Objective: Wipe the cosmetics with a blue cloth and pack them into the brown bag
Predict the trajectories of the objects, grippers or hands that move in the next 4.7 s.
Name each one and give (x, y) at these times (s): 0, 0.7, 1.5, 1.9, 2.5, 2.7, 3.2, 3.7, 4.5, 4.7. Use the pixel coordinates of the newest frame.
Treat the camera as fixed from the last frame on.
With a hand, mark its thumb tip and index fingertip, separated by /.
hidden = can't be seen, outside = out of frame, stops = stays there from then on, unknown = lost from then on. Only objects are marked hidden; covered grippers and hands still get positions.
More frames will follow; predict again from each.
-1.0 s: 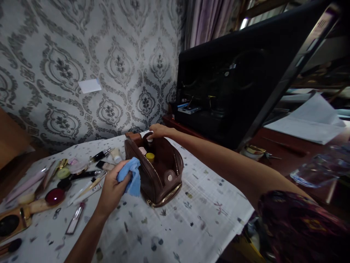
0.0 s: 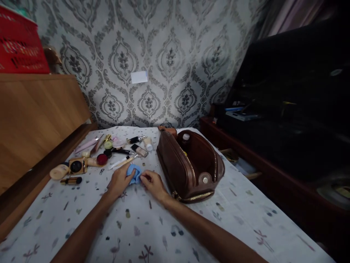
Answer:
blue cloth: (134, 173) (136, 139) (133, 151) (133, 182) (129, 186) (127, 189) (128, 190) (128, 189) (123, 184) (119, 183)
black bottle with silver cap: (136, 140) (140, 138) (142, 148) (140, 183) (138, 186) (137, 188) (140, 188) (141, 186) (137, 188) (135, 188)
left hand: (135, 169)/(133, 169) (136, 141)/(134, 136) (136, 155)/(133, 152) (135, 190)/(135, 177) (133, 194)/(130, 186) (134, 193)/(130, 189) (137, 194)/(131, 188) (138, 192)/(133, 187) (121, 173)/(122, 186) (114, 172)/(121, 182)
right hand: (141, 178)/(141, 181) (141, 180)/(139, 183) (143, 172)/(142, 172) (140, 178)/(142, 180) (139, 184)/(141, 183) (140, 183)/(142, 183) (143, 182)/(144, 183) (143, 181)/(147, 181) (142, 186)/(146, 184) (140, 187)/(143, 183)

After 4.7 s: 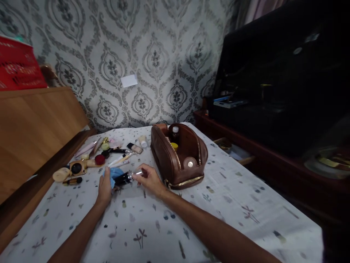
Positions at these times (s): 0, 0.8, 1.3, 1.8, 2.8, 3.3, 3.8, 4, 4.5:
blue cloth: (114, 176) (131, 178) (132, 180) (126, 180) (121, 173) (129, 174) (129, 176) (128, 172) (134, 151)
black bottle with silver cap: (127, 178) (136, 175) (137, 175) (137, 174) (133, 176) (136, 174) (137, 173) (137, 169) (145, 150)
left hand: (108, 165)/(116, 176) (132, 182)/(132, 168) (135, 184)/(133, 174) (133, 186)/(131, 177) (124, 171)/(122, 169) (134, 179)/(134, 169) (133, 180)/(133, 172) (132, 175)/(134, 170) (137, 154)/(141, 149)
right hand: (131, 176)/(135, 173) (132, 171)/(137, 174) (134, 169)/(138, 174) (139, 163)/(141, 169) (135, 177)/(138, 175) (138, 173)/(138, 168) (137, 169)/(138, 165) (136, 164)/(138, 163) (143, 143)/(150, 145)

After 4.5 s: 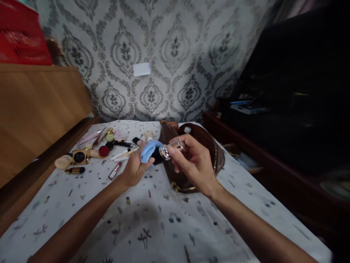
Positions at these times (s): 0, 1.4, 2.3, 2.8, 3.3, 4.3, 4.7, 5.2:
blue cloth: (149, 150) hidden (182, 149) (183, 148) (183, 149) (182, 149) (183, 149) (185, 142)
black bottle with silver cap: (164, 153) (202, 136) (194, 139) (193, 140) hidden hidden hidden hidden
right hand: (167, 148)/(171, 148) (201, 133)/(202, 133) (195, 134)/(194, 132) (191, 133)/(195, 131) (184, 128)/(184, 131) (184, 126)/(183, 128) (186, 131)/(187, 132) (190, 132)/(190, 133)

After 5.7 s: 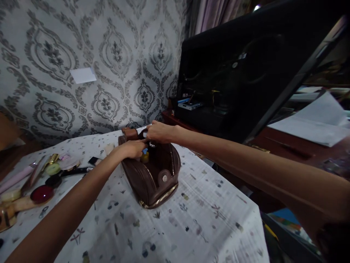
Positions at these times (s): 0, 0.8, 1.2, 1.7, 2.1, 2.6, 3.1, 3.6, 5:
blue cloth: (145, 151) (144, 152) (145, 151) (145, 150) (145, 151) (145, 148) (111, 153) (104, 203) (99, 184)
left hand: (139, 152)/(146, 151) (139, 152)/(146, 151) (139, 152)/(146, 151) (140, 152)/(145, 153) (139, 153)/(143, 153) (140, 148)/(145, 148) (112, 149)/(119, 145) (106, 206)/(110, 200) (95, 188)/(102, 178)
right hand: (153, 138)/(154, 139) (152, 138)/(153, 139) (154, 140)/(151, 140) (152, 138)/(148, 129) (151, 138)/(149, 133) (152, 137)/(149, 133) (143, 151)/(145, 156) (87, 234)/(95, 238) (90, 212)/(84, 212)

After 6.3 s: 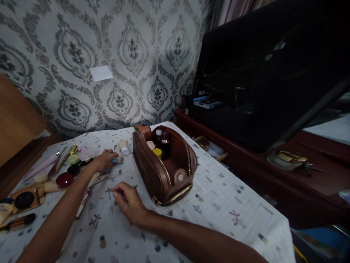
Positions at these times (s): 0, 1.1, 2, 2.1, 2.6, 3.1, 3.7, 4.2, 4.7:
blue cloth: (114, 160) hidden (101, 185) (103, 180) (113, 165) (74, 180) (79, 195) (88, 210) (97, 210)
beige foundation bottle with black cap: (118, 159) (119, 185) (112, 178) (114, 173) (120, 163) stops
slim white cosmetic tube: (100, 179) (100, 179) (100, 179) (100, 179) (100, 179) (100, 179) (97, 179) (109, 186) (118, 214)
left hand: (112, 163)/(117, 159) (107, 187)/(119, 180) (110, 163)/(112, 164) (112, 160)/(113, 161) (119, 151)/(118, 148) (79, 162)/(85, 160) (90, 178)/(88, 178) (109, 195)/(109, 193) (117, 187)/(114, 192)
right hand: (115, 194)/(110, 194) (113, 191)/(115, 180) (119, 187)/(120, 174) (120, 188)/(121, 173) (120, 188)/(119, 180) (118, 188)/(118, 181) (117, 187)/(117, 183) (111, 190)/(109, 186) (107, 199)/(112, 201)

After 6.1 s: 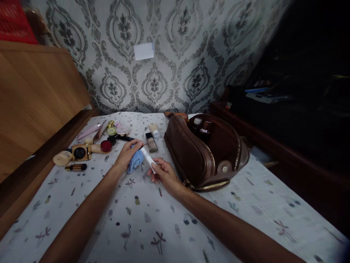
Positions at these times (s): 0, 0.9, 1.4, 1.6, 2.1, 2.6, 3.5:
blue cloth: (136, 161) (124, 175) (125, 175) (125, 177) (127, 175) (126, 174) (137, 197)
slim white cosmetic tube: (149, 159) (142, 169) (141, 168) (143, 167) (146, 164) (141, 166) (146, 176)
left hand: (144, 141)/(143, 147) (131, 152)/(130, 162) (132, 155)/(130, 161) (133, 157)/(133, 158) (133, 156)/(132, 156) (131, 154)/(131, 156) (152, 179)/(149, 182)
right hand: (151, 163)/(149, 163) (144, 176)/(142, 171) (145, 176)/(142, 171) (147, 172)/(144, 170) (149, 173)/(150, 169) (147, 170)/(147, 176) (148, 169)/(146, 166)

